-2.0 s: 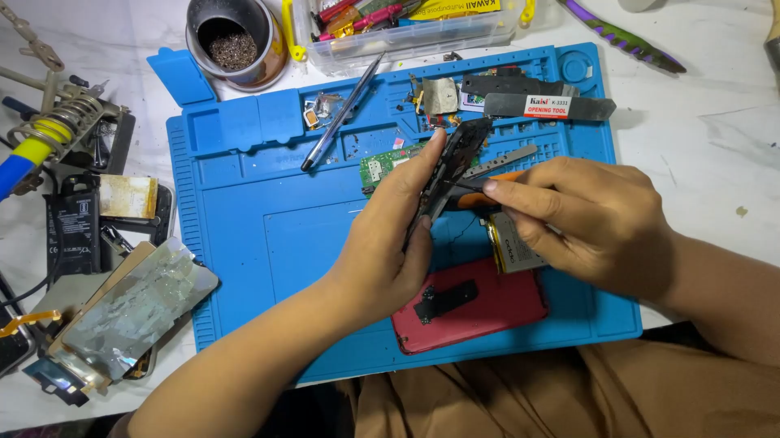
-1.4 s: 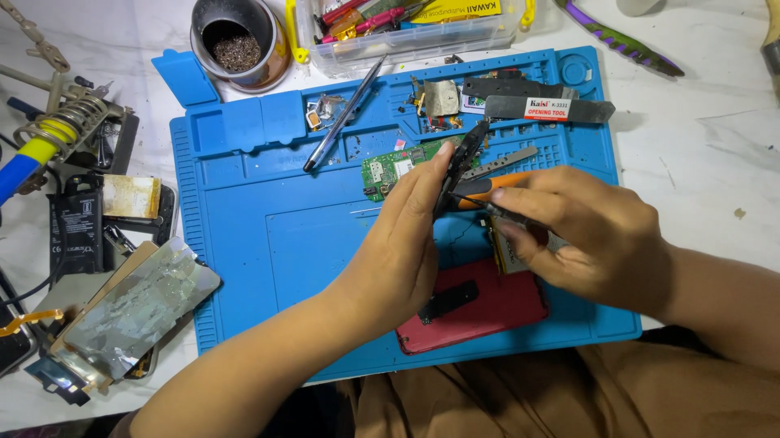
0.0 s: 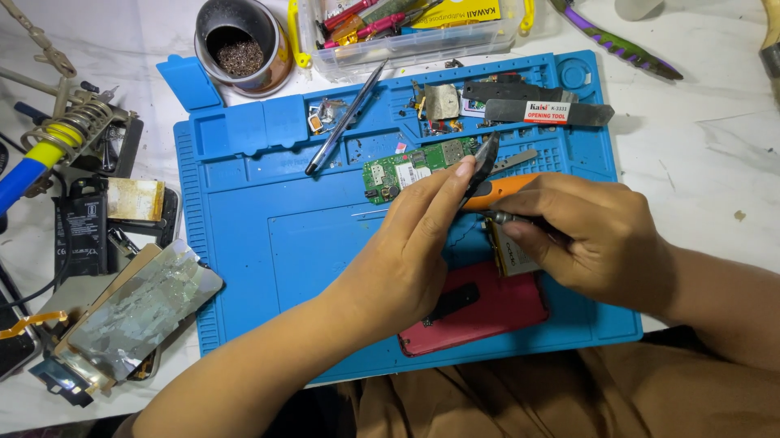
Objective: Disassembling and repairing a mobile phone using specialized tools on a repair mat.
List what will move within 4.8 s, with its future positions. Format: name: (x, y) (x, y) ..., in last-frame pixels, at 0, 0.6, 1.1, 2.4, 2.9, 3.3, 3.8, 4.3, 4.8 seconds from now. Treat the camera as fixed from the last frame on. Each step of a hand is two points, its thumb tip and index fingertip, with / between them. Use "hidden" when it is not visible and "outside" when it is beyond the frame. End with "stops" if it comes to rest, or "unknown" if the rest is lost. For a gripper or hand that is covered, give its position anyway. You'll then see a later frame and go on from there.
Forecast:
opened phone chassis: (474, 178) (480, 179) (479, 178) (469, 182) (475, 179) (476, 180) (478, 180) (449, 199) (450, 243)
precision screwdriver: (517, 220) (517, 220) (513, 219) (515, 220) (506, 216) (517, 226) (516, 225) (572, 198) (549, 161)
left hand: (421, 239)/(467, 176) (427, 237)/(469, 177) (435, 233)/(466, 174) (430, 240)/(462, 170) (427, 242)/(467, 176) (436, 236)/(470, 179) (432, 241)/(473, 177) (433, 216)/(433, 142) (440, 226)/(475, 202)
right hand: (508, 230)/(492, 204) (505, 230)/(490, 205) (512, 226)/(494, 204) (507, 233)/(510, 215) (509, 228)/(512, 223) (502, 238)/(509, 219) (506, 238)/(513, 220) (556, 199)/(570, 171) (533, 163)/(541, 142)

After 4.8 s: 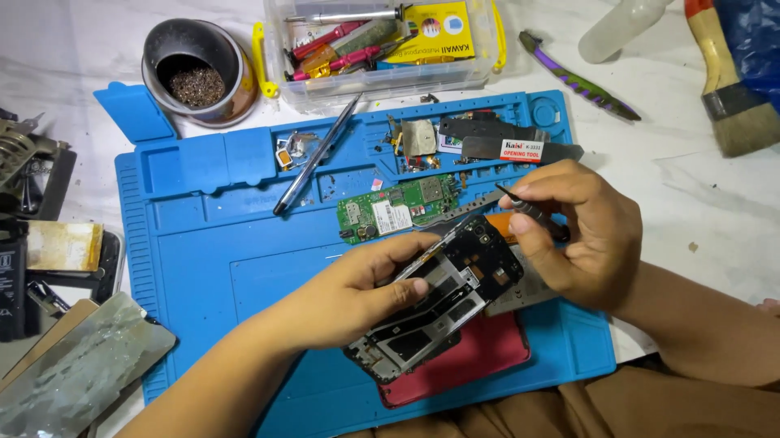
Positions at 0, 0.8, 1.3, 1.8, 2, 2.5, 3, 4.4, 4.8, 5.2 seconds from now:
opened phone chassis: (435, 298) (375, 276) (376, 274) (377, 275) (377, 275) (376, 276) (376, 274) (377, 275) (361, 304) (355, 313)
precision screwdriver: (534, 214) (444, 321) (421, 328) (406, 339) (403, 342) (406, 349) (498, 192) (490, 209) (476, 237) (449, 281)
left hand: (426, 283)/(459, 251) (378, 255)/(404, 238) (379, 256)/(401, 239) (377, 256)/(403, 236) (377, 256)/(403, 236) (378, 258)/(401, 240) (382, 253)/(407, 236) (382, 253)/(410, 239) (380, 281)/(397, 260) (377, 290)/(402, 263)
right hand: (518, 215)/(526, 195) (443, 331)/(431, 327) (436, 331)/(416, 334) (418, 345)/(404, 349) (419, 348)/(399, 350) (422, 357)/(404, 356) (514, 192)/(505, 193) (504, 205)/(479, 218) (488, 234)/(477, 249) (459, 281)/(454, 290)

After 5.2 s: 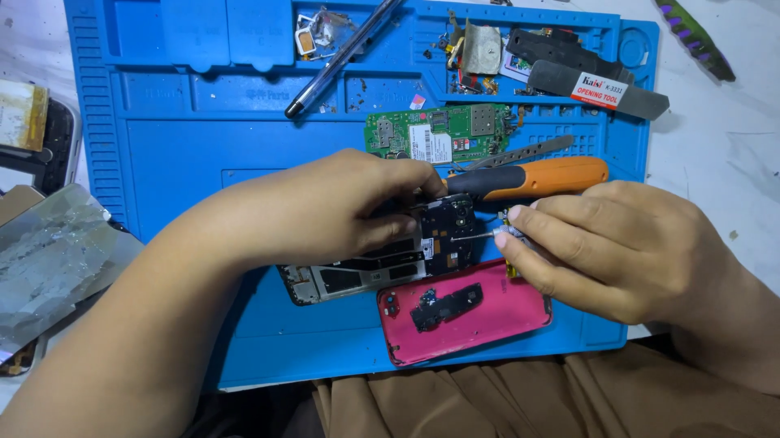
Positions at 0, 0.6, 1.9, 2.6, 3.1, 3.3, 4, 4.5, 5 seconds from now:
opened phone chassis: (378, 253) (377, 262) (377, 263) (378, 264) (379, 270) (393, 258) (469, 238) (474, 246) (471, 247)
precision screwdriver: (507, 231) (512, 236) (513, 239) (517, 238) (519, 241) (553, 213) (600, 235) (600, 210) (595, 203)
left hand: (410, 230)/(440, 203) (414, 235)/(445, 222) (410, 229)/(437, 224) (413, 231)/(441, 218) (414, 239)/(449, 220) (425, 216)/(443, 201) (469, 217)/(437, 200) (480, 217)/(442, 202) (480, 219)/(443, 200)
right hand: (519, 233)/(514, 243) (520, 233)/(511, 249) (526, 246)/(516, 254) (529, 234)/(521, 254) (529, 243)/(530, 259) (571, 215)/(558, 228) (591, 255)/(584, 214) (611, 218)/(581, 186) (601, 209)/(579, 176)

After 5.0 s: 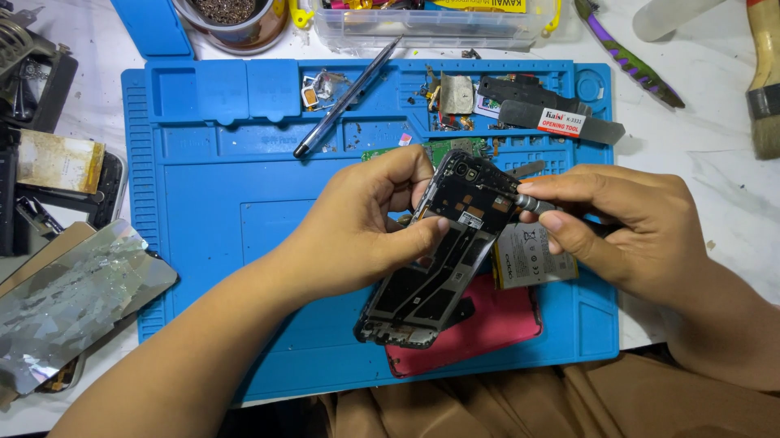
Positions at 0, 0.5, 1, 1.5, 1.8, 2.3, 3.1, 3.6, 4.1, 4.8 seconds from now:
precision screwdriver: (546, 209) (546, 210) (521, 201) (510, 208) (516, 206) (515, 199) (527, 216) (531, 220) stops
left hand: (445, 225)/(413, 210) (445, 225)/(416, 211) (449, 224)/(416, 210) (433, 214)/(444, 172) (439, 218)/(451, 168) (439, 223)/(456, 175) (456, 243)/(473, 194) (462, 254)/(476, 194) (460, 257)/(477, 200) (460, 252)/(470, 203)
right hand: (550, 214)/(531, 188) (542, 214)/(527, 188) (536, 209)/(521, 194) (534, 215)/(520, 213) (542, 210)/(524, 207) (540, 206)/(531, 209) (561, 232)/(538, 203) (548, 231)/(544, 210) (530, 230)/(540, 218) (516, 244)/(546, 212)

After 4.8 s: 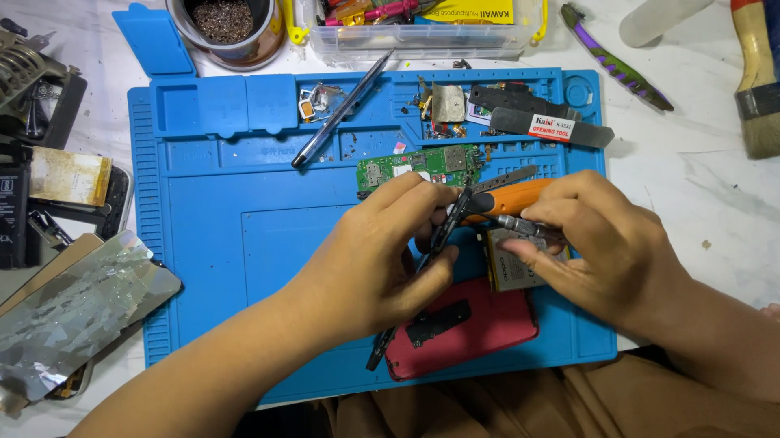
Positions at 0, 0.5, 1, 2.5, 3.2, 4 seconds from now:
opened phone chassis: (430, 258) (428, 257) (429, 261) (396, 241) (391, 225) (391, 227)
precision screwdriver: (524, 226) (509, 225) (533, 235) (520, 245) (462, 320) (444, 298)
left hand: (450, 253)/(458, 206) (450, 254)/(459, 207) (450, 256)/(460, 205) (413, 220)/(431, 170) (397, 189)/(410, 167) (397, 189)/(409, 170)
right hand: (507, 246)/(534, 213) (524, 230)/(524, 226) (496, 270)/(530, 203) (487, 272)/(509, 239) (466, 297)/(455, 298) (460, 293)/(421, 296)

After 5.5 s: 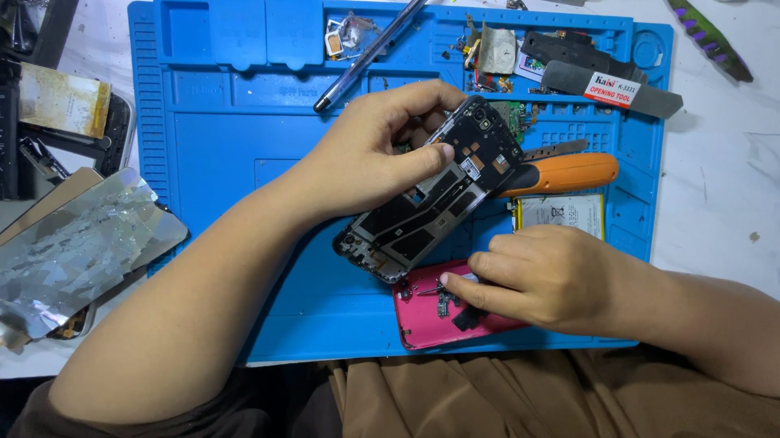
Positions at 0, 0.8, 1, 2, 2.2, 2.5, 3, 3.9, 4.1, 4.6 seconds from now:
opened phone chassis: (430, 191) (429, 192) (422, 191) (405, 165) (422, 102) (331, 97) (327, 101) (351, 94) (356, 90) (361, 91)
precision screwdriver: (466, 281) (702, 14) (678, 13) (673, 23) (667, 13) outside outside (576, 140) stops
pink phone back cover: (469, 308) (469, 308) (469, 308) (469, 308) (469, 308) (469, 308) (469, 308) (469, 308) (469, 308) (472, 280)
black plastic speaker cover: (470, 316) (470, 316) (470, 316) (470, 316) (470, 316) (470, 316) (470, 316) (470, 316) (470, 316) (464, 283)
left hand: (446, 150)/(472, 133) (426, 150)/(457, 121) (415, 147)/(431, 121) (404, 119)/(420, 97) (434, 4)/outside (274, 35)/outside (259, 25)/outside outside (202, 6)/outside (209, 20)/outside
right hand: (481, 277)/(449, 277) (700, 43)/(723, 5) (666, 42)/(704, 3) (667, 53)/(692, 16) (658, 47)/(691, 6) (694, 38)/outside (643, 25)/outside (499, 276)/(500, 282) (490, 268)/(494, 275) (482, 268)/(474, 271)

